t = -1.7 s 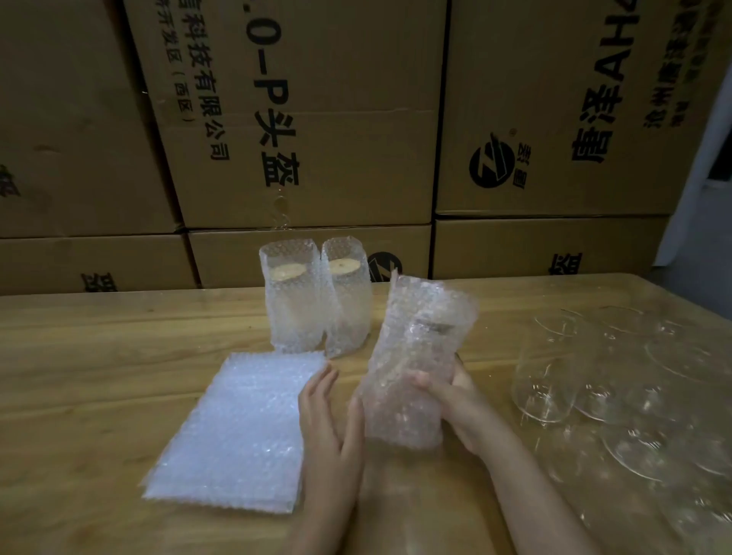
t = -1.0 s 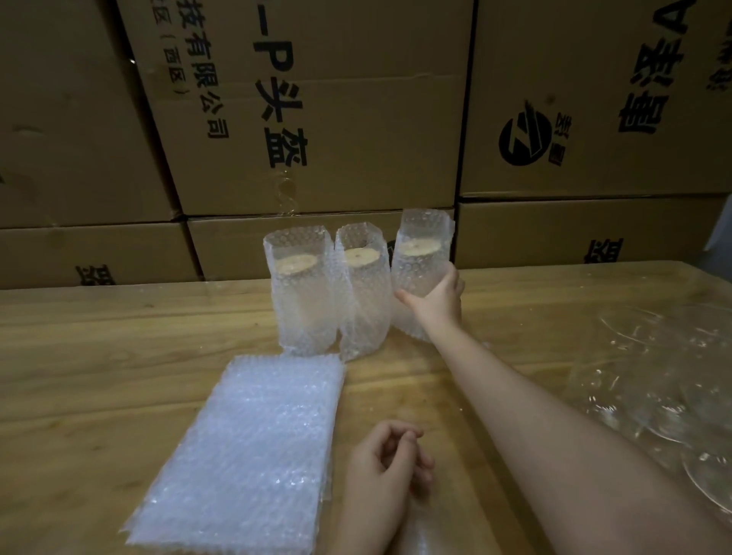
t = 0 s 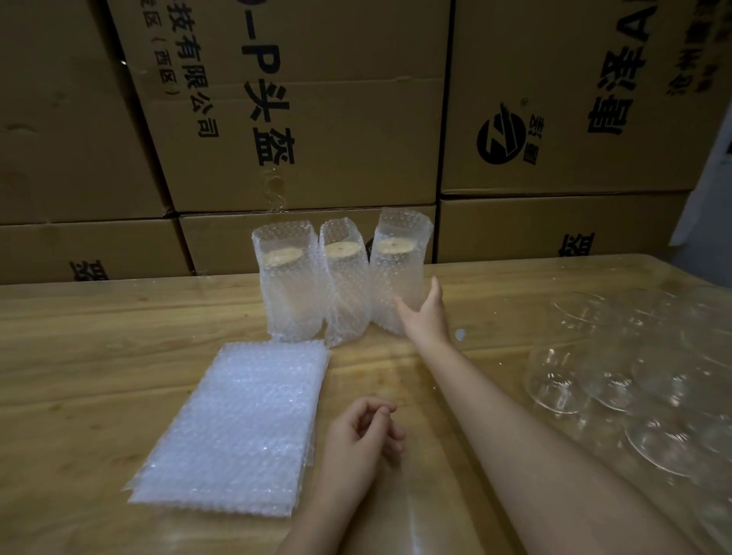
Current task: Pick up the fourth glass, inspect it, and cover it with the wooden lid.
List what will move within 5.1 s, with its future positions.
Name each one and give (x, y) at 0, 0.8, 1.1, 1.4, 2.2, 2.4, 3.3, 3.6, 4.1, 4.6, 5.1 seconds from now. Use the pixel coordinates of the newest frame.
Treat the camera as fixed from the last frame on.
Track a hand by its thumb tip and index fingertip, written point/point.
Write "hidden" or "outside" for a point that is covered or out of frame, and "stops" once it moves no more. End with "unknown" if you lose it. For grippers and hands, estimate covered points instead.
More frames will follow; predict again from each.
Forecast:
clear drinking glass: (567, 354) (575, 353) (524, 359) (410, 388) (391, 382) (403, 402) (398, 397) (401, 404) (382, 388) (404, 405) (417, 399)
left hand: (383, 411)/(395, 413) (376, 417)/(389, 420) (375, 410)/(387, 409) (348, 387)/(374, 383) (357, 400)/(339, 371) (366, 403)/(354, 375) (340, 385)/(350, 374) (339, 383)/(354, 382) (324, 382)/(335, 372) (361, 412)/(357, 375) (370, 386)/(375, 364)
right hand: (396, 294)/(438, 276) (544, 342)/(573, 308) (526, 350)/(519, 346) (476, 387)/(472, 389) (453, 403)/(459, 365) (466, 396)/(465, 356) (467, 392)/(440, 401) (482, 384)/(435, 374) (441, 395)/(437, 365) (465, 390)/(468, 350) (470, 402)/(469, 360)

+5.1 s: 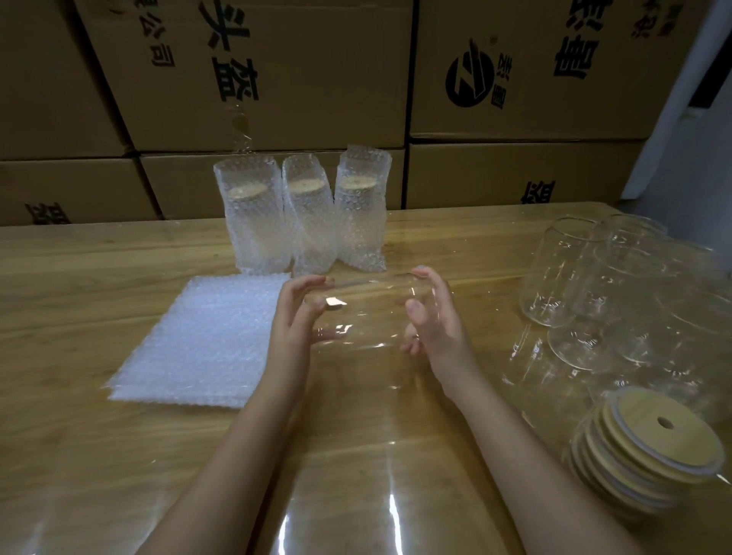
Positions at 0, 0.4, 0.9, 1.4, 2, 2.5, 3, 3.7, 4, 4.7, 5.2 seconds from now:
clear drinking glass: (368, 311) (366, 318) (387, 308) (392, 296) (368, 279) (308, 266) (368, 291) (350, 305) (356, 292) (394, 292) (368, 317)
left hand: (323, 295)/(328, 278) (321, 282)/(345, 293) (386, 313)/(385, 274) (403, 317)/(381, 256) (353, 266)/(344, 228) (285, 231)/(260, 213) (351, 255)/(332, 213) (337, 254)/(344, 252) (370, 282)/(330, 233) (422, 322)/(370, 243) (394, 304)/(361, 259)
right hand: (406, 302)/(409, 269) (393, 332)/(405, 276) (448, 260)/(426, 268) (450, 239)/(425, 232) (374, 262)/(399, 227) (318, 299)/(317, 246) (397, 241)/(362, 243) (398, 229)/(361, 209) (369, 257)/(322, 277) (418, 221)/(368, 237) (344, 276)/(325, 265)

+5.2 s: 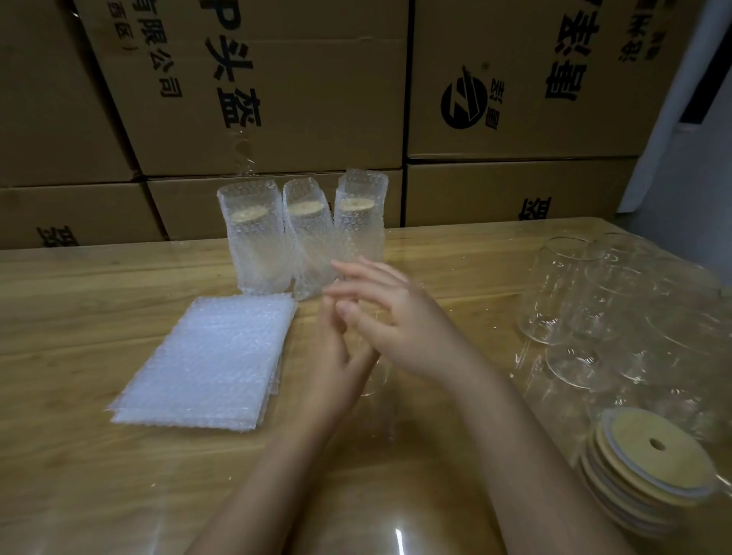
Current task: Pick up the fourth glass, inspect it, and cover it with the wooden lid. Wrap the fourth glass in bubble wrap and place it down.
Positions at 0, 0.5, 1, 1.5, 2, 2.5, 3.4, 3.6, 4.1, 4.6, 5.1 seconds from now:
clear drinking glass: (364, 340) (379, 350) (378, 352) (377, 350) (377, 350) (377, 357) stops
round wooden lid with hole: (657, 445) (657, 445) (640, 434) (524, 356) (518, 369) (375, 291) (370, 302) stops
stack of wooden lids: (639, 477) (639, 477) (617, 474) (516, 396) (502, 395) stops
bubble wrap pouch: (212, 358) (212, 358) (212, 358) (212, 358) (212, 358) (212, 358) (212, 358) (210, 360) (281, 261) (334, 216) (336, 244)
left hand: (389, 326)/(358, 281) (390, 348)/(348, 307) (399, 365)/(344, 301) (398, 365)/(346, 304) (400, 365)/(348, 306) (401, 366)/(350, 308) (285, 347)/(256, 333) (250, 349)/(243, 358) (210, 263)/(234, 265) (201, 227)/(237, 213) (256, 271)/(253, 253)
right hand: (340, 300)/(323, 288) (620, 436)/(621, 315) (587, 548)/(619, 439) (501, 438)/(536, 363) (539, 404)/(525, 370) (382, 266)/(377, 251) (355, 308)/(352, 283) (347, 305)/(349, 282) (342, 306)/(359, 216) (426, 214)/(419, 223) (466, 215)/(444, 213)

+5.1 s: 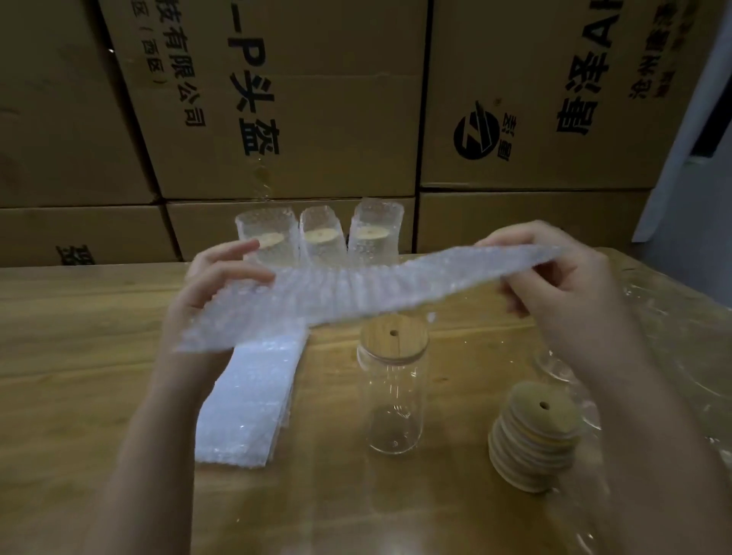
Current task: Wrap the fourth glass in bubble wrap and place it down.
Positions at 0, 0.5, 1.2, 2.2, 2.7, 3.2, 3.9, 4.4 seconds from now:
clear drinking glass: (393, 391) (393, 391) (393, 391) (393, 391) (393, 391) (393, 391) (389, 391) (467, 216)
round wooden lid with hole: (393, 335) (393, 335) (393, 335) hidden hidden hidden (390, 337) (558, 210)
bubble wrap pouch: (366, 288) (350, 352) (358, 357) (355, 289) (374, 295) (390, 300) (316, 317) (342, 334)
left hand: (278, 307)/(275, 287) (274, 276)/(291, 258) (373, 281)/(356, 319) (439, 314)/(440, 313) unknown
right hand: (492, 256)/(471, 254) (427, 284)/(432, 243) (349, 326)/(360, 315) unknown

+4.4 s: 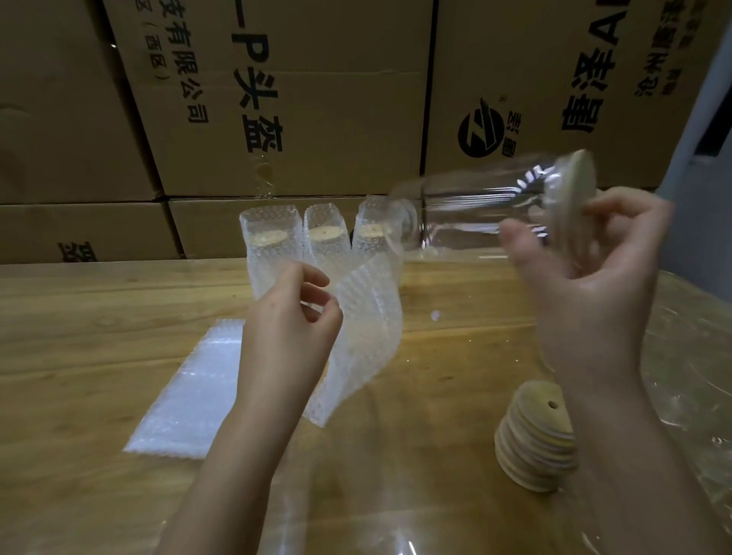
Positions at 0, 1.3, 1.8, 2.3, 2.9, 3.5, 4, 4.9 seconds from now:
clear drinking glass: (480, 213) (402, 288) (408, 348) (394, 372) (386, 381) (373, 387) (372, 386) (371, 379)
round wooden lid with hole: (575, 206) (476, 266) (422, 292) (400, 322) (386, 326) (367, 331) (370, 337) (369, 330)
bubble wrap pouch: (351, 332) (372, 310) (404, 351) (392, 370) (388, 367) (375, 367) stops
left hand: (332, 298)/(331, 285) (411, 377)/(365, 251) (440, 352)/(384, 262) (415, 365)/(384, 271) (369, 345)/(367, 346) (314, 315)/(336, 314) (308, 323)/(311, 323) (353, 403)/(349, 324)
right hand: (507, 223)/(589, 201) (431, 268)/(473, 261) (379, 320)/(420, 289) (386, 313)/(393, 313) (436, 317)/(412, 312) (454, 315)/(412, 302) (438, 294)/(428, 295) (402, 405)/(401, 292)

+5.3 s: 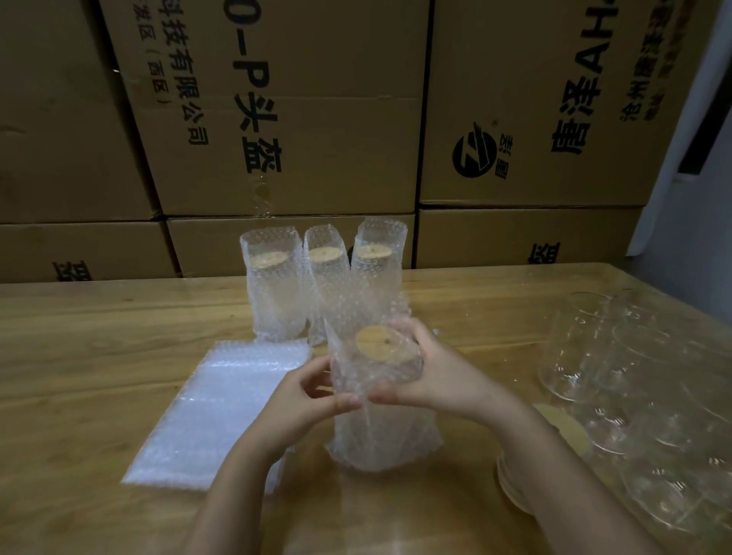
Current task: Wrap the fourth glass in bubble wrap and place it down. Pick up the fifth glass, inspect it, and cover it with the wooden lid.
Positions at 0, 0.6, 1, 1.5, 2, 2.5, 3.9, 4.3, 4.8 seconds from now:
clear drinking glass: (382, 395) (451, 291) (421, 283) (415, 282) (419, 283) (425, 287) stops
round wooden lid with hole: (385, 343) (456, 252) (423, 249) (415, 248) (416, 247) (424, 249) stops
bubble wrap pouch: (381, 386) (452, 282) (420, 274) (416, 275) (421, 275) (426, 277) stops
clear drinking glass: (576, 346) (576, 346) (576, 346) (576, 346) (576, 346) (576, 346) (377, 327) (365, 316) (381, 341)
left hand: (363, 402)/(361, 361) (347, 391)/(356, 397) (352, 393)/(357, 402) (353, 393)/(359, 401) (349, 394)/(357, 398) (348, 397)/(355, 409) (325, 325)/(348, 323) (327, 320)/(315, 304) (357, 330)/(341, 305)
right hand: (365, 401)/(378, 321) (429, 270)/(475, 248) (399, 264)/(440, 250) (396, 262)/(434, 241) (416, 263)/(448, 250) (465, 270)/(465, 258) (430, 323)/(433, 289) (417, 320)/(427, 280) (442, 306)/(439, 265)

